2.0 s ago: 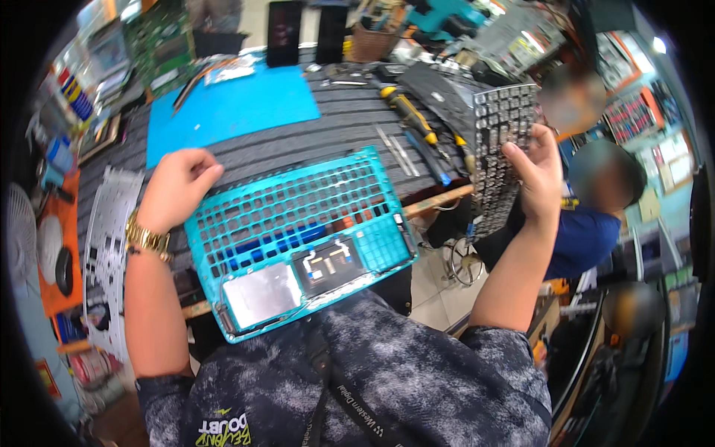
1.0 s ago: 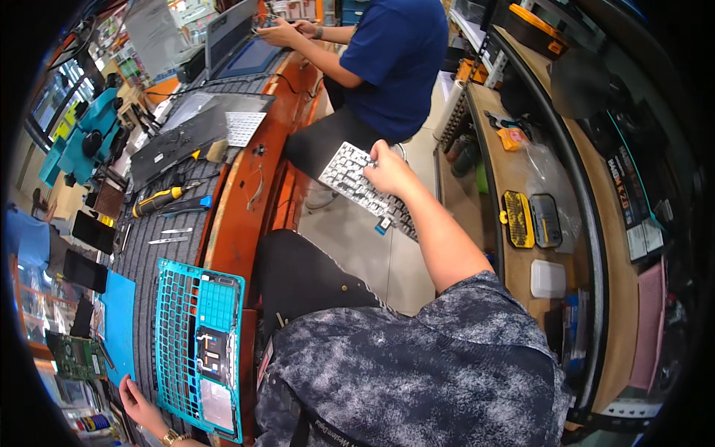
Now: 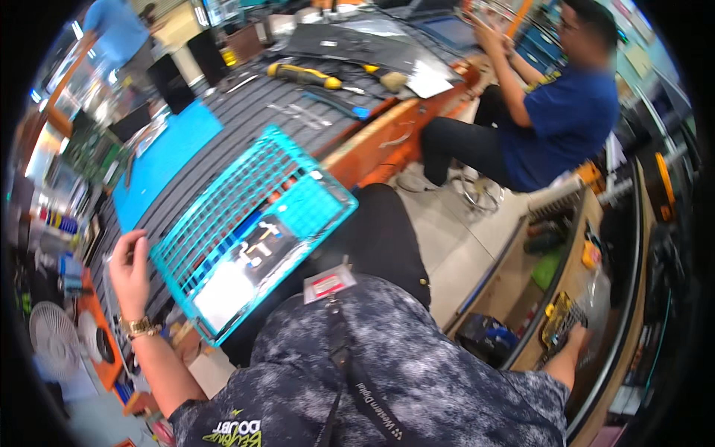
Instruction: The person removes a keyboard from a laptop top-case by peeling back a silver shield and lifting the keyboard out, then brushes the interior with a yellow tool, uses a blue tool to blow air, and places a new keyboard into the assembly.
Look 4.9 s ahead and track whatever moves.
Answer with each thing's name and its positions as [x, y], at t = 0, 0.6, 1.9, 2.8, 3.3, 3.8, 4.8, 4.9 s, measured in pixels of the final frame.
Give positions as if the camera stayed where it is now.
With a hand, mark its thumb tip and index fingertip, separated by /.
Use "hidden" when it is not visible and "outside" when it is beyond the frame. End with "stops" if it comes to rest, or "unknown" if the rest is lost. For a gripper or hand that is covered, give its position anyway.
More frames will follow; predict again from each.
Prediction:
teal laptop top case: [252, 232] [252, 232] [255, 201] [470, 246] [474, 260] [476, 262] [484, 240] [485, 240]
black laptop keyboard: [562, 333] hidden [574, 348] stops
yellow-handled brush: [383, 76] [383, 76] [499, 102] [513, 234] [541, 245] [549, 243] [518, 281] [520, 287]
left hand: [148, 252]/[149, 248] [190, 337]/[192, 340] [180, 305]/[200, 277] [450, 240]/[452, 236] [457, 250]/[459, 246] [458, 252]/[462, 250] [457, 239]/[460, 237] [457, 235]/[459, 234]
right hand: [592, 311]/[602, 320] [462, 139]/[466, 127] [510, 124]/[498, 108] [507, 232]/[512, 224] [528, 238]/[534, 233] [530, 231]/[535, 224] [510, 282]/[514, 272] [513, 286]/[516, 277]

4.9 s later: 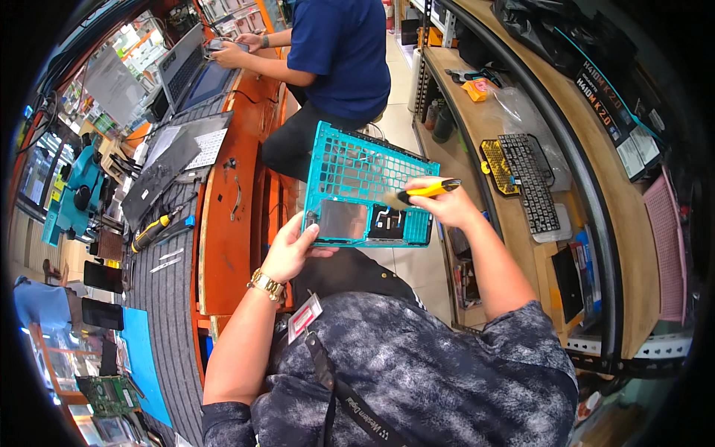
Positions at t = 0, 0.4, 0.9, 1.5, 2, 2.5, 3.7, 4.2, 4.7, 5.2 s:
teal laptop top case: [369, 188] [359, 179] [345, 174] [353, 190] [365, 198] [377, 205] [373, 199] [349, 189] [353, 185] [348, 192]
yellow-handled brush: [422, 192] [438, 179] [423, 182] [418, 173] [430, 158] [382, 156] [355, 163] [416, 166] [433, 175] [413, 182]
left hand: [317, 223]/[325, 216] [302, 221]/[311, 212] [290, 218]/[297, 203] [304, 232]/[313, 221] [309, 241]/[317, 229] [322, 242]/[330, 232] [313, 239]/[321, 226] [288, 236]/[296, 221] [290, 232]/[298, 217] [294, 236]/[303, 223]
right hand: [413, 199]/[408, 190] [422, 186]/[419, 177] [415, 187]/[411, 177] [408, 170]/[411, 161] [416, 155]/[418, 147] [363, 161]/[364, 148] [340, 184]/[332, 171] [407, 181]/[398, 172] [423, 183]/[417, 169] [404, 188]/[396, 175]

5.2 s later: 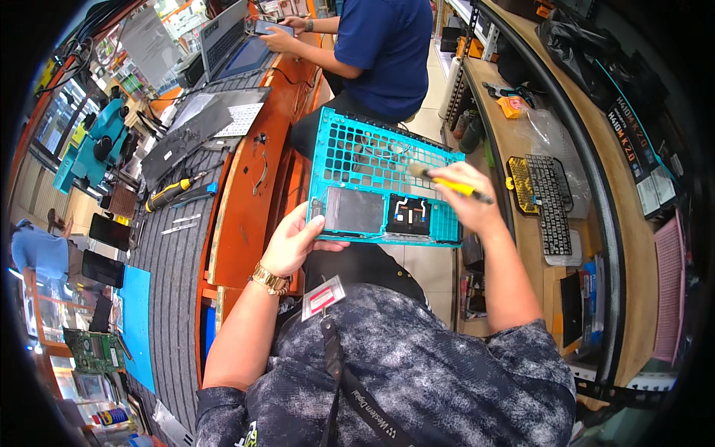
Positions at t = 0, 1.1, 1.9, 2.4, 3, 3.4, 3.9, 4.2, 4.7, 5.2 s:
teal laptop top case: [385, 182] [393, 193] [397, 206] [423, 216] [405, 188] [368, 180] [316, 223] [321, 207] [336, 197] [336, 189]
yellow-handled brush: [449, 184] [462, 165] [472, 178] [417, 172] [424, 181] [510, 164] [215, 177] [207, 226] [197, 218] [187, 209]
left hand: [324, 216]/[334, 205] [339, 241]/[349, 217] [349, 245]/[356, 222] [371, 242]/[377, 226] [343, 226]/[348, 208] [318, 224]/[322, 211] [297, 254]/[304, 245] [288, 259]/[291, 247] [288, 261]/[292, 248] [285, 243]/[288, 229]
right hand: [440, 189]/[435, 175] [449, 167]/[446, 153] [456, 183]/[451, 171] [405, 180]/[400, 163] [412, 191]/[406, 174] [497, 157]/[490, 164] [231, 185]/[220, 172] [180, 210]/[179, 201] [173, 212]/[173, 207] [438, 97]/[444, 100]

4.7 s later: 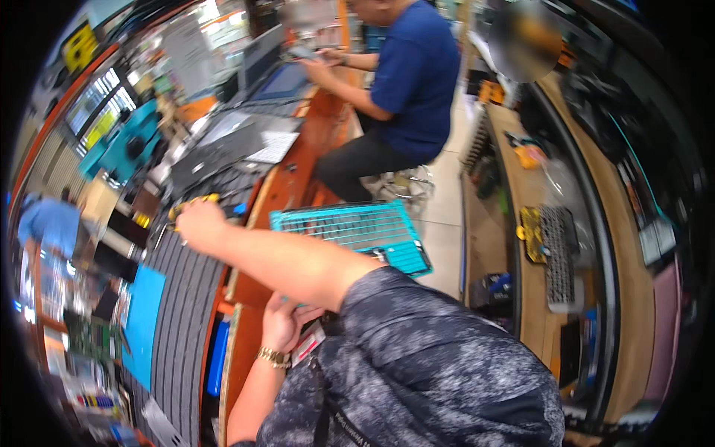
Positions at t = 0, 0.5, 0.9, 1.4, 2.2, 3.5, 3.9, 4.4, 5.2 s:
teal laptop top case: [349, 240] [349, 233] [361, 215] [356, 220] [351, 202] [423, 258] [422, 256] [415, 243] [428, 266]
teal and black air blower: [522, 142] [522, 142] [522, 142] [531, 146] [518, 138] [450, 258] [457, 245] [503, 254] [418, 225]
left hand: [299, 293]/[304, 282] [299, 277]/[301, 265] [309, 252]/[309, 245] [307, 243]/[304, 244] [308, 240]/[311, 234] [371, 269]/[379, 261] [369, 268]/[376, 260] [353, 260]/[362, 250] [367, 278]/[376, 269]
right hand: [195, 233]/[195, 228] [449, 152]/[454, 154] [506, 140]/[514, 131] [511, 140]/[526, 140] [525, 140]/[514, 139] [464, 260]/[438, 247] [468, 241]/[447, 233] [512, 250]/[498, 250] [424, 219]/[414, 209]

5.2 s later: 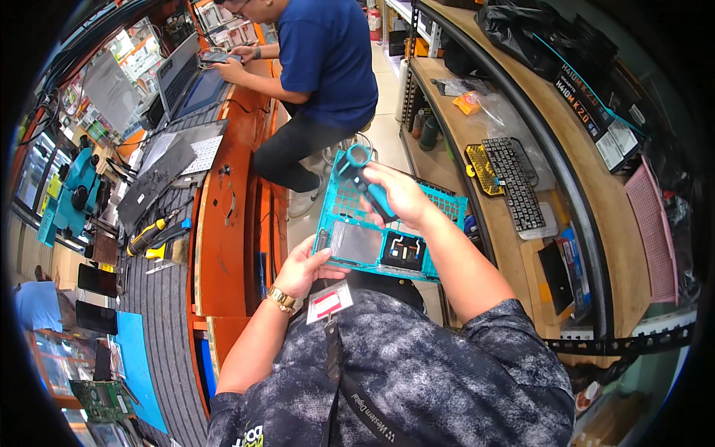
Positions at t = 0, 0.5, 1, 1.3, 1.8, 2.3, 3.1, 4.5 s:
teal laptop top case: [389, 220] [380, 215] [369, 210] [343, 202] [322, 198] [333, 194] [334, 194] [267, 207]
teal and black air blower: [364, 179] [397, 195] [459, 189] [494, 227] [382, 231] [570, 163] [373, 259] [447, 117]
left hand: [330, 249]/[337, 238] [322, 248]/[330, 237] [306, 246]/[313, 233] [290, 241]/[295, 230] [278, 243]/[283, 234] [285, 239]/[289, 229] [283, 245]/[288, 233] [207, 298]/[213, 276]
right hand: [369, 171]/[357, 166] [405, 187]/[391, 193] [469, 182]/[456, 188] [530, 215]/[467, 225] [402, 226]/[382, 226] [564, 184]/[541, 135] [395, 248]/[376, 257] [449, 124]/[457, 112]

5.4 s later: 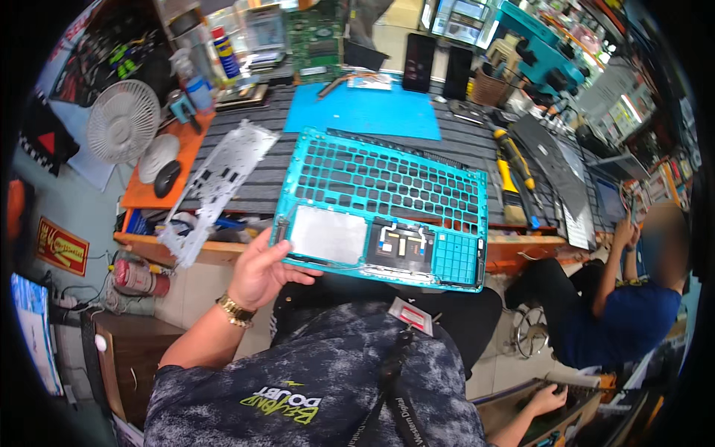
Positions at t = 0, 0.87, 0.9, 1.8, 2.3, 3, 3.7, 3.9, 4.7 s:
teal laptop top case: [382, 210] [370, 222] [369, 221] [377, 222] stops
silver-backed laptop keyboard: [579, 223] [579, 223] [579, 223] [593, 222] [630, 214] [524, 118] [375, 109] [394, 149] [376, 191]
left hand: [284, 242]/[302, 223] [267, 248]/[278, 246] [266, 248]/[276, 246] [244, 238]/[248, 235] [230, 219]/[236, 220] [455, 225]/[464, 170] [331, 69]/[351, 61] [372, 117]/[380, 120] [372, 164]/[379, 167]
right hand: [560, 388]/[570, 386] [555, 238]/[569, 221] [557, 234]/[571, 219] [600, 231]/[597, 235] [648, 249]/[645, 252] [598, 227]/[599, 205] [498, 201]/[494, 196] [488, 199]/[487, 194] [483, 203]/[484, 197]

